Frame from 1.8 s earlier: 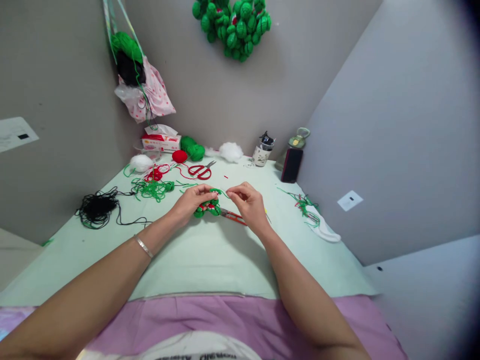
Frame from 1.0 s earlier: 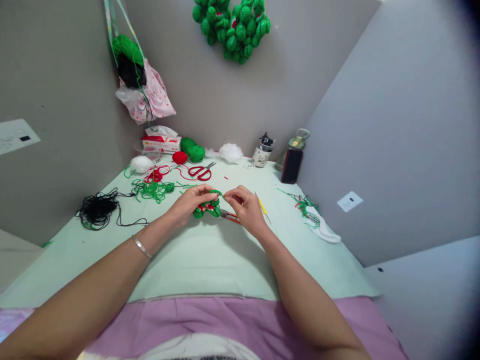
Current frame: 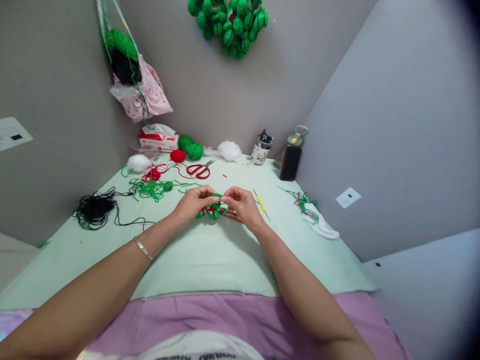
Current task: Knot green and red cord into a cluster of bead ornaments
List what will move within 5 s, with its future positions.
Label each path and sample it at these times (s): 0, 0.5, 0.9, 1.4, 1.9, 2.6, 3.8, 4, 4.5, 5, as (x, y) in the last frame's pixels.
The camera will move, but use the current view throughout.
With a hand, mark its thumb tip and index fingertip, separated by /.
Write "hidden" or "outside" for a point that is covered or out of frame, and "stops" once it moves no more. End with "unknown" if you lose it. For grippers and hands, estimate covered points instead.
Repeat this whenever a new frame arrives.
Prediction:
green and red yarn ornament cluster: (209, 209) (210, 215) (211, 218) (211, 224) (212, 220) (205, 211) (206, 213) (208, 216) (209, 221) (209, 225)
red thread snips: (231, 214) (231, 214) (231, 214) (231, 214) (231, 214) (231, 214) (224, 204) stops
left hand: (222, 199)/(217, 200) (223, 200)/(215, 206) (225, 205)/(217, 213) (230, 211)/(224, 216) (226, 205)/(223, 209) (217, 197)/(215, 202) (217, 193)/(213, 194) (220, 196)/(216, 196) (221, 197)/(218, 199) (222, 198)/(218, 200)
right hand: (220, 197)/(226, 200) (223, 196)/(221, 199) (226, 193)/(226, 196) (230, 189)/(235, 193) (240, 189)/(243, 189) (249, 185)/(249, 185) (223, 203)/(230, 214) (223, 203)/(232, 215) (221, 203)/(226, 217) (220, 205)/(225, 218)

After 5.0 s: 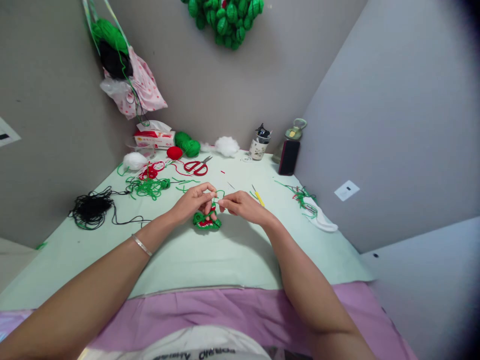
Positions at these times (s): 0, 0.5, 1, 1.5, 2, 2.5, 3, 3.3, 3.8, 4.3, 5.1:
small green yarn bead with tail: (165, 184) (165, 184) (165, 184) (165, 184) (175, 172) (196, 180) (193, 189) hidden hidden hidden hidden
left hand: (219, 194)/(216, 196) (213, 189)/(208, 192) (192, 174)/(190, 176) (156, 159)/(156, 160) (178, 173)/(174, 169) (197, 174)/(202, 176) (207, 188)/(203, 190) (223, 198)/(217, 210) (212, 185)/(213, 189) (213, 189)/(218, 187) (211, 197)/(219, 181)
right hand: (218, 201)/(223, 214) (221, 201)/(225, 210) (217, 209)/(217, 213) (216, 209)/(215, 213) (217, 202)/(216, 206) (219, 194)/(219, 198) (221, 194)/(221, 198) (217, 197)/(221, 204) (216, 201)/(215, 206) (231, 181)/(226, 182) (222, 187)/(223, 188)

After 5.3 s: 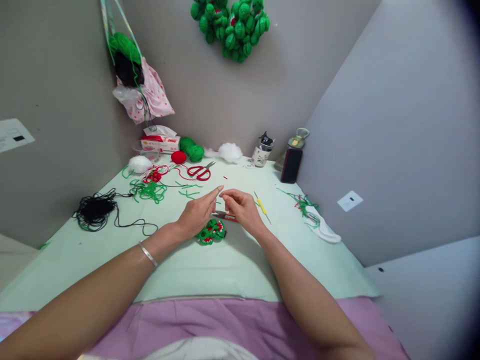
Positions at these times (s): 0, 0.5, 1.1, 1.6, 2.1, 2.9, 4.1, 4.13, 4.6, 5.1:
left hand: (214, 202)/(222, 187) (216, 202)/(223, 188) (215, 203)/(223, 189) (216, 203)/(224, 189) (216, 204)/(223, 190) (217, 203)/(225, 191) (217, 205)/(224, 199) (217, 205)/(224, 200) (214, 205)/(220, 202) (217, 196)/(214, 198)

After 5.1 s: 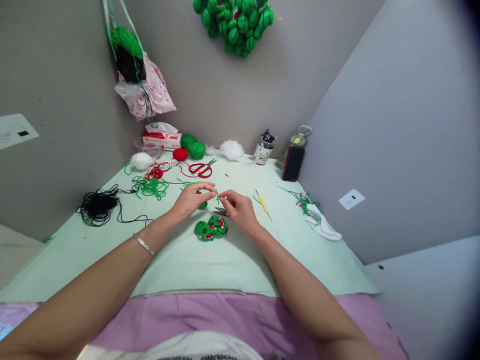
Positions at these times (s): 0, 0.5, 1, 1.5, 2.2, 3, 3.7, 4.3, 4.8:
green and red yarn ornament cluster: (211, 228) (211, 228) (211, 228) (211, 228) (211, 228) (211, 228) (219, 218) (213, 207) (221, 206)
small green yarn bead with tail: (203, 205) (204, 204) (208, 204) (216, 195) (220, 210) (218, 214) (238, 222) (237, 221) (233, 221)
sewing needle: (218, 196) (222, 192) (225, 191) (227, 189) (229, 188) (230, 193) (240, 187) (233, 187) (234, 192)
left hand: (218, 193)/(215, 195) (212, 193)/(211, 196) (213, 190)/(207, 189) (214, 188)/(215, 183) (224, 201)/(226, 195) (228, 205)/(225, 204) (222, 210)/(220, 209) (221, 197)/(221, 197) (224, 199)/(223, 194)
right hand: (222, 199)/(219, 201) (225, 198)/(221, 198) (226, 193)/(225, 196) (229, 191)/(229, 194) (233, 188)/(233, 191) (233, 189)/(235, 192) (240, 188)/(236, 178) (236, 190)/(230, 192) (237, 187)/(237, 192)

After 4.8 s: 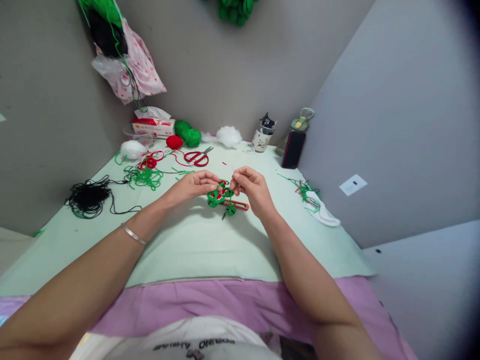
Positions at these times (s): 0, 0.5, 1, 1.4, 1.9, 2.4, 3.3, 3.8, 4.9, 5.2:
green and red yarn ornament cluster: (218, 195) (217, 196) (217, 196) (217, 196) (216, 195) (216, 196) (214, 196) (211, 194) (211, 205) (212, 208)
sewing needle: (231, 179) (226, 183) (225, 184) (224, 183) (223, 182) (223, 183) (221, 184) hidden hidden hidden
left hand: (221, 187)/(219, 183) (219, 189)/(219, 182) (220, 192)/(219, 183) (219, 192)/(220, 182) (220, 187)/(221, 181) (220, 188)/(221, 180) (219, 188)/(218, 182) (218, 184)/(217, 179) (220, 192)/(211, 190) (221, 198)/(214, 193)
right hand: (234, 174)/(235, 180) (227, 178)/(229, 181) (226, 180)/(229, 181) (226, 180)/(226, 182) (225, 180)/(226, 182) (225, 179)/(226, 182) (222, 184)/(222, 185) (220, 185)/(221, 191) (218, 192)/(210, 189) (216, 196)/(213, 197)

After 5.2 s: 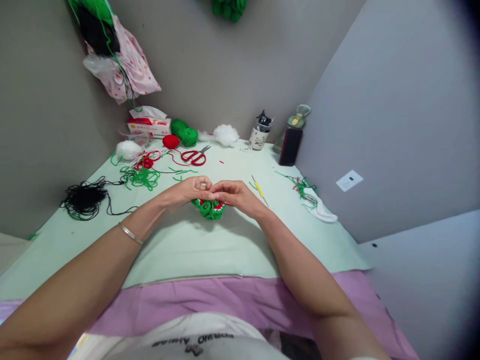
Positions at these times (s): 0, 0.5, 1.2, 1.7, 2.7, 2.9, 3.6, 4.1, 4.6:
green and red yarn ornament cluster: (209, 207) (212, 206) (215, 214) (212, 197) (208, 194) (207, 194) (207, 195) (206, 195) (209, 191)
small green yarn bead with tail: hidden (227, 213) (222, 227) (210, 182) (204, 179) (202, 177) (206, 180) (205, 179) (210, 174)
sewing needle: hidden (235, 173) (231, 176) (232, 163) (217, 179) (215, 181) (217, 183) (214, 185) hidden
left hand: (218, 197)/(211, 192) (219, 197)/(215, 201) (222, 200)/(220, 208) (215, 175)/(216, 183) (204, 163)/(209, 182) (201, 163)/(207, 181) (209, 168)/(213, 181) (207, 166)/(210, 180) (209, 170)/(217, 176)
right hand: (213, 195)/(209, 195) (234, 172)/(235, 172) (236, 170)/(237, 172) (238, 169)/(236, 162) (224, 178)/(221, 180) (222, 181)/(219, 183) (220, 183)/(218, 185) (217, 185)/(217, 188) (224, 182)/(216, 178)

